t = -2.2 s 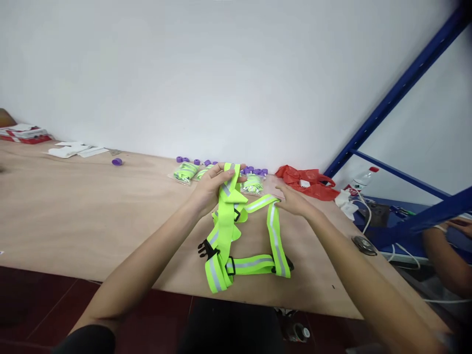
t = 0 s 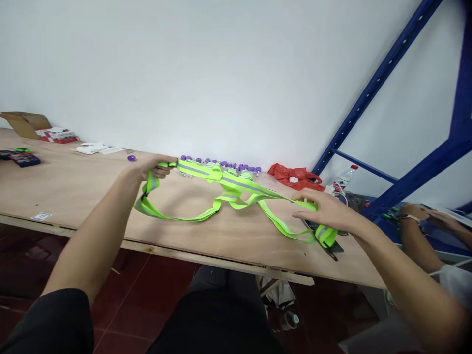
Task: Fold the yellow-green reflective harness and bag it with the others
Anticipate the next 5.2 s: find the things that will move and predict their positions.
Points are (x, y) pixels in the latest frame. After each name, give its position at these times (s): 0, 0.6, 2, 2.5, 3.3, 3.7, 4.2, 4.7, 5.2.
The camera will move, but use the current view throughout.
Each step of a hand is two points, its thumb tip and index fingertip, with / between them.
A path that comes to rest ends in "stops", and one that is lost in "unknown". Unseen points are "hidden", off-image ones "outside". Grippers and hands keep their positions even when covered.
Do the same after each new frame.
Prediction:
yellow-green reflective harness: (235, 192) (237, 175) (250, 178) (236, 189) (232, 192) (236, 191) (234, 186) (238, 176) (243, 168)
right hand: (294, 211)/(294, 203) (313, 168)/(313, 173) (306, 149)/(300, 155) (267, 178)/(269, 181) (239, 187)/(240, 187) (244, 182)/(245, 183) (241, 184)/(243, 184) (255, 170)/(259, 176) (273, 161)/(275, 165)

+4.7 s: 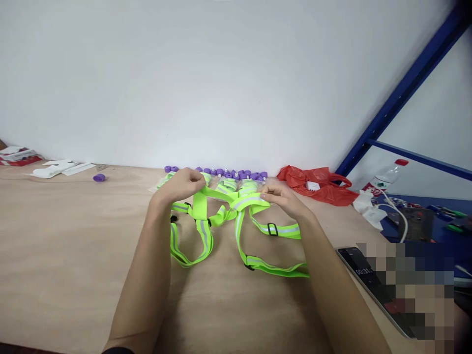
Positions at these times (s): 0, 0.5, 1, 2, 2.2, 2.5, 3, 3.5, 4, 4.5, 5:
yellow-green reflective harness: (232, 206) (239, 195) (238, 192) (243, 220) (245, 236) (245, 256) (251, 251) (236, 249) (235, 245) (224, 251) (225, 258)
left hand: (201, 187)/(201, 193) (193, 169)/(196, 160) (182, 154)/(180, 149) (190, 266)/(208, 283) (222, 279)/(231, 300) (232, 286)/(246, 271) (198, 270)/(204, 248) (161, 246)/(164, 240) (231, 307)/(241, 277) (209, 279)/(211, 259) outside/(322, 340)
right hand: (259, 195)/(266, 201) (287, 178)/(291, 183) (280, 176)/(283, 180) (276, 177)/(271, 178) (269, 188)/(266, 188) (271, 205)/(264, 196) (301, 253)/(295, 249) (334, 281)/(321, 261) (334, 285)/(328, 269) outside/(416, 312) (398, 326)/(374, 273)

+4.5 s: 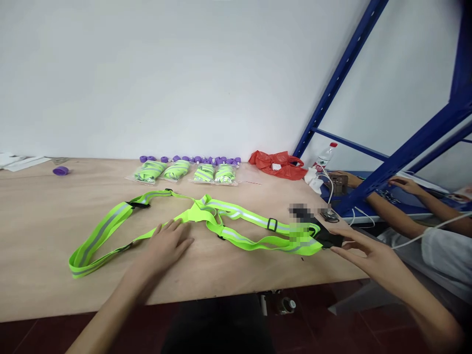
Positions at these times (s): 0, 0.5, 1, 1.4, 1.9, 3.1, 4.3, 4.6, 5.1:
left hand: (194, 238)/(195, 226) (276, 279)/(274, 256) (258, 241)/(256, 255) (240, 252)/(236, 248) (243, 256)/(241, 253) (204, 208)/(198, 211) (199, 204)/(200, 202) (199, 199)/(200, 203) (205, 204)/(206, 186)
right hand: (330, 246)/(326, 230) (306, 227)/(300, 206) (285, 224)/(280, 220) (300, 215)/(298, 217) (302, 249)/(305, 253) (267, 232)/(265, 229) (228, 201)/(225, 204) (232, 198)/(231, 200) (229, 201)/(226, 204)

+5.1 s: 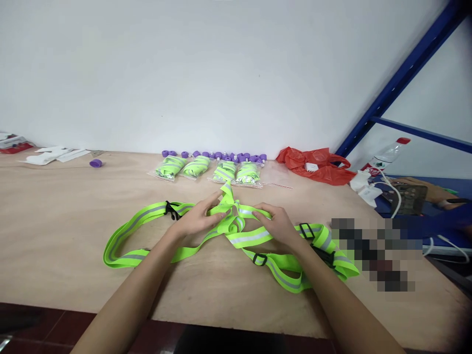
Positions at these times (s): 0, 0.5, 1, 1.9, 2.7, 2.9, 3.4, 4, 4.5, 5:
yellow-green reflective harness: (230, 222) (231, 207) (232, 203) (225, 217) (232, 217) (233, 218) (230, 220) (229, 213) (231, 217) (230, 210)
left hand: (225, 213)/(227, 190) (216, 195)/(217, 180) (207, 185)/(205, 168) (206, 188)/(206, 182) (211, 201)/(212, 200) (212, 201)/(210, 205) (215, 208)/(214, 214) (212, 194)/(211, 178) (227, 216)/(223, 219) (202, 187)/(198, 189)
right hand: (253, 211)/(249, 213) (255, 212)/(256, 218) (266, 212)/(267, 219) (261, 214)/(264, 219) (269, 204)/(268, 205) (270, 204)/(269, 205) (270, 204)/(269, 206) (265, 203)/(264, 207) (240, 228)/(237, 218) (262, 208)/(262, 213)

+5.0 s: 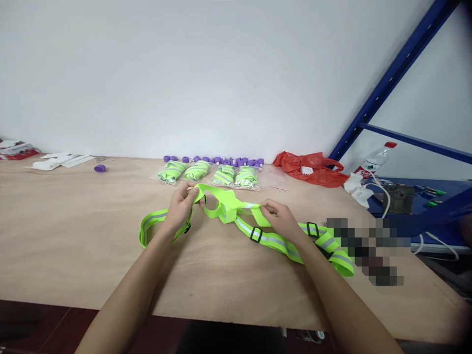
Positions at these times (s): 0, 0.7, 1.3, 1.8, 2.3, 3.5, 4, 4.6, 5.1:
yellow-green reflective harness: (230, 210) (234, 223) (228, 243) (225, 235) (245, 247) (220, 239) (221, 239) (235, 226) (233, 192)
left hand: (204, 188)/(200, 191) (197, 202)/(194, 209) (208, 242)/(212, 242) (240, 282)/(248, 265) (250, 254)/(246, 250) (208, 246)/(209, 243) (222, 226)/(218, 228) (231, 203)/(247, 199) (227, 161)/(241, 160)
right hand: (260, 209)/(260, 214) (270, 213)/(266, 210) (315, 274)/(299, 265) (325, 247)/(315, 238) unknown

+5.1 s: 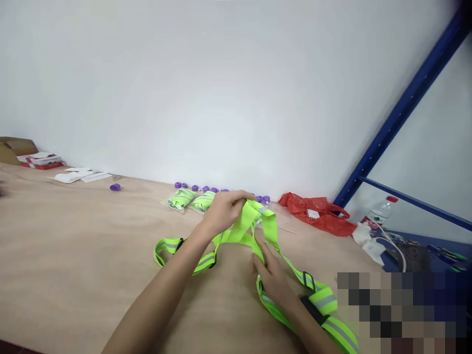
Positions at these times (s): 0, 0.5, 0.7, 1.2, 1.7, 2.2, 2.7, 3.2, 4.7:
yellow-green reflective harness: (243, 231) (247, 232) (244, 229) (240, 228) (229, 236) (254, 232) (269, 229) (267, 214) (274, 240)
left hand: (243, 201)/(256, 201) (250, 199)/(251, 193) (244, 192)/(244, 186) (236, 185)/(238, 181) (243, 185)/(241, 183) (248, 208)/(242, 198) (216, 177)/(206, 180) (195, 157)/(180, 164) (259, 213)/(254, 221)
right hand: (254, 254)/(250, 238) (261, 247)/(263, 236) (257, 248)/(265, 233) (257, 247)/(266, 232) (232, 240)/(232, 212) (274, 204)/(275, 194) (302, 206)/(299, 198) (324, 198)/(329, 197) (330, 167)/(324, 161)

